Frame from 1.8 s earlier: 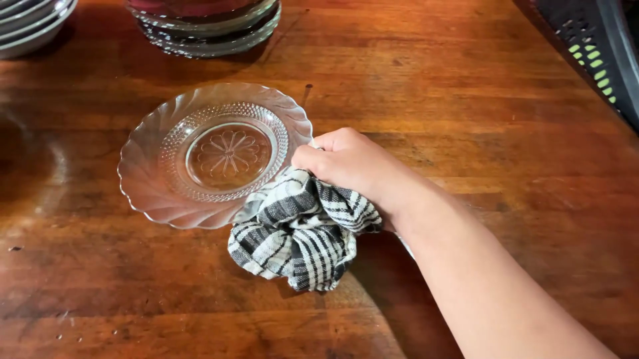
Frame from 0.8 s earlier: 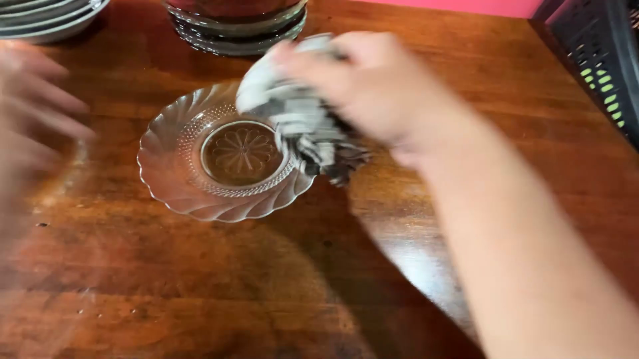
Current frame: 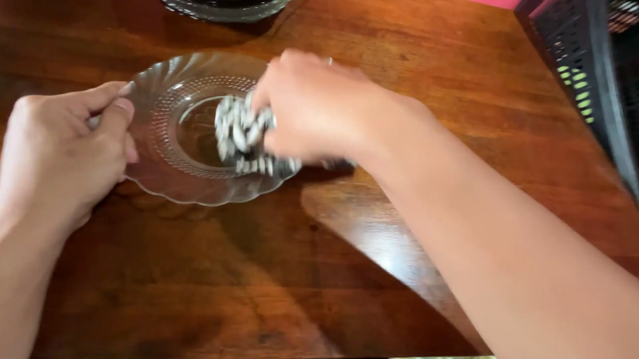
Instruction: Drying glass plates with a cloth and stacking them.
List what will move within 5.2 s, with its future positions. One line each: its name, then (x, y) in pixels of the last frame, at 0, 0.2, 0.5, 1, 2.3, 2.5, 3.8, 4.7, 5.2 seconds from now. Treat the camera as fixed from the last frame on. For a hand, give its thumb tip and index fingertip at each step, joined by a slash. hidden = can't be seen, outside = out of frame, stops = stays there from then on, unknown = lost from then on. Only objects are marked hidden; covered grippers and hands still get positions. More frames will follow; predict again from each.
clear scalloped glass plate: (215, 130) (212, 126) (223, 128) (217, 124) (231, 127) (229, 127) (220, 130) stops
black and white checkered cloth: (258, 135) (233, 77) (152, 98) (249, 120) (149, 117) (180, 161) (141, 73) (160, 70) (220, 152)
left hand: (127, 102)/(139, 90) (119, 101)/(137, 91) (116, 115)/(131, 135) (119, 95)/(133, 80) (129, 110)/(96, 142) (128, 106)/(144, 92) (118, 100)/(117, 84) (118, 101)/(129, 87) (125, 105)/(141, 94)
right hand: (290, 138)/(245, 127) (241, 111)/(246, 85) (115, 92)/(169, 96) (247, 128)/(252, 103) (137, 107)/(195, 156) (197, 155)/(237, 169) (177, 91)/(182, 53) (171, 91)/(198, 68) (214, 168)/(216, 126)

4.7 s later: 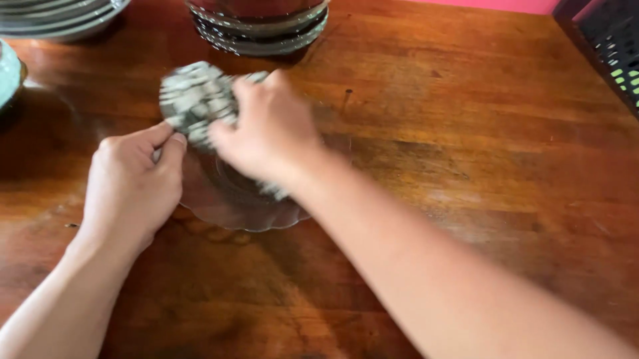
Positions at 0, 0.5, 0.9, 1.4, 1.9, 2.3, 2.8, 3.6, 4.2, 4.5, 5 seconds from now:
clear scalloped glass plate: (260, 159) (263, 159) (262, 156) (255, 160) (268, 148) (270, 144) (278, 146) (268, 153) (270, 151) (300, 99) (281, 151)
black and white checkered cloth: (208, 108) (260, 177) (201, 94) (230, 132) (306, 121) (252, 193) (304, 130) (283, 143) (306, 165) (225, 98) (151, 93)
left hand: (176, 137)/(184, 124) (180, 140)/(193, 129) (177, 137)/(192, 125) (130, 144)/(106, 61) (320, 143)/(326, 87) (272, 189)/(282, 166) (311, 150)/(324, 103) (297, 154)/(294, 108) (302, 208)/(314, 144) (330, 96)/(314, 35) (178, 62)/(126, 55)
right hand: (219, 126)/(241, 105) (258, 194)/(257, 155) (225, 128)/(239, 124) (343, 106)/(359, 82) (346, 119)/(341, 123) (349, 116)/(337, 117) (357, 117)/(354, 131) (346, 116)/(337, 109) (346, 105)/(335, 120) (417, 60)/(367, 70) (359, 82)/(313, 91)

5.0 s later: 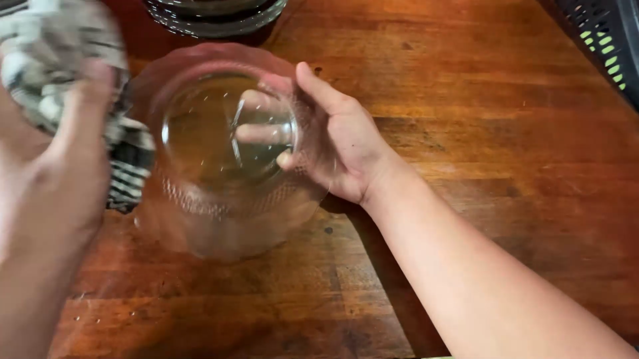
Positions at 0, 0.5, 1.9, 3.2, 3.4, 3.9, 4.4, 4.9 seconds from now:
clear scalloped glass plate: (225, 150) (247, 160) (259, 166) (238, 159) (234, 160) (230, 148) (249, 144) (260, 150)
black and white checkered cloth: (75, 95) (272, 93) (194, 112) (185, 109) (158, 179) (291, 118) (273, 96) (174, 149)
left hand: (82, 59)/(25, 54) (311, 105)/(295, 86) (209, 84)/(179, 127) (187, 88)/(169, 131) (166, 183)/(150, 190) (313, 176)/(317, 119) (298, 105)/(280, 62) (201, 148)/(184, 127)
right hand: (304, 68)/(259, 81) (344, 50)/(272, 73) (327, 51)/(264, 105) (324, 47)/(268, 90) (320, 50)/(260, 92) (322, 43)/(255, 96) (337, 50)/(269, 82) (312, 58)/(282, 99)

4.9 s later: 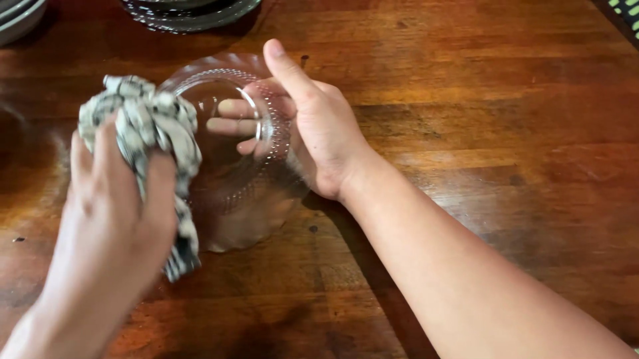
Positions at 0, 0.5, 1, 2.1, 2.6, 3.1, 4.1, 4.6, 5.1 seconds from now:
clear scalloped glass plate: (222, 150) (202, 145) (216, 148) (238, 132) (217, 136) (209, 131) (208, 97) (280, 92) (262, 104)
black and white checkered cloth: (150, 150) (260, 114) (190, 94) (256, 87) (157, 175) (278, 100) (100, 140) (264, 148) (295, 90)
left hand: (162, 151)/(149, 128) (284, 183)/(281, 112) (204, 90)/(199, 99) (269, 80)/(251, 30) (173, 205)/(132, 140) (308, 137)/(282, 64) (124, 71)/(144, 96) (234, 183)/(265, 115) (272, 98)/(293, 3)
right hand: (266, 47)/(245, 93) (295, 28)/(282, 108) (286, 39)/(241, 95) (313, 31)/(264, 61) (281, 42)/(250, 87) (293, 30)/(248, 52) (311, 37)/(257, 78) (377, 22)/(262, 50) (376, 32)/(246, 54)

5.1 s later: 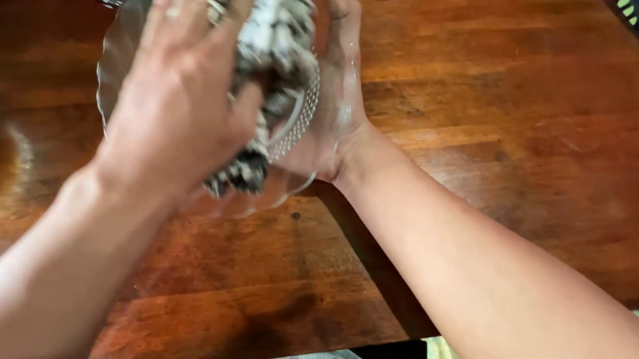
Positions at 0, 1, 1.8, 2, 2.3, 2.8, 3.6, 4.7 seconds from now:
clear scalloped glass plate: (228, 92) (231, 94) (221, 102) (229, 91) (234, 91) (211, 99) (213, 105) (201, 103)
black and white checkered cloth: (265, 75) (205, 88) (230, 69) (178, 101) (231, 196) (208, 69) (218, 60) (165, 130)
left hand: (239, 85)/outside (216, 106)/(187, 22) (234, 113)/(228, 17) (178, 129)/(170, 53) (218, 232)/(246, 154) (198, 110)/(198, 14) (216, 107)/(212, 12) (167, 155)/(164, 84)
right hand: (355, 3)/(206, 33) (325, 6)/(211, 24) (310, 2)/(199, 10) outside/(207, 21) outside/(200, 19) outside (306, 4)/(201, 31) outside/(189, 34)

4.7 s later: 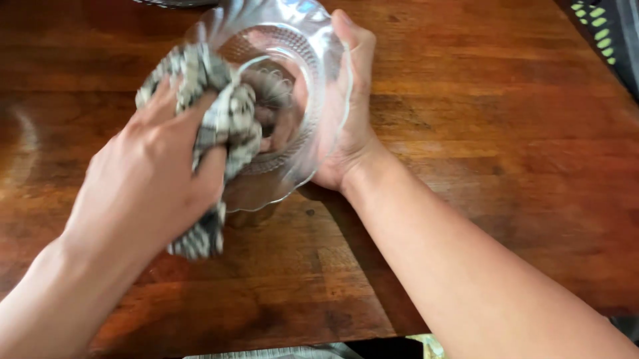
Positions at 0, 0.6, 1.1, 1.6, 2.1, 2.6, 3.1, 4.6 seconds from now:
clear scalloped glass plate: (255, 102) (258, 99) (213, 85) (214, 108) (229, 142) (229, 138) stops
black and white checkered cloth: (208, 125) (285, 149) (82, 121) (156, 106) (216, 94) (164, 172) (283, 104) (206, 85)
left hand: (208, 148)/(211, 83) (256, 191)/(288, 112) (97, 52)/(76, 58) unknown
right hand: (345, 19)/(250, 40) (358, 23)/(263, 39) (334, 33)/(235, 38) (305, 27)/(249, 44) (319, 29)/(249, 63) (310, 28)/(236, 78) (331, 31)/(267, 58) (319, 27)/(251, 76)

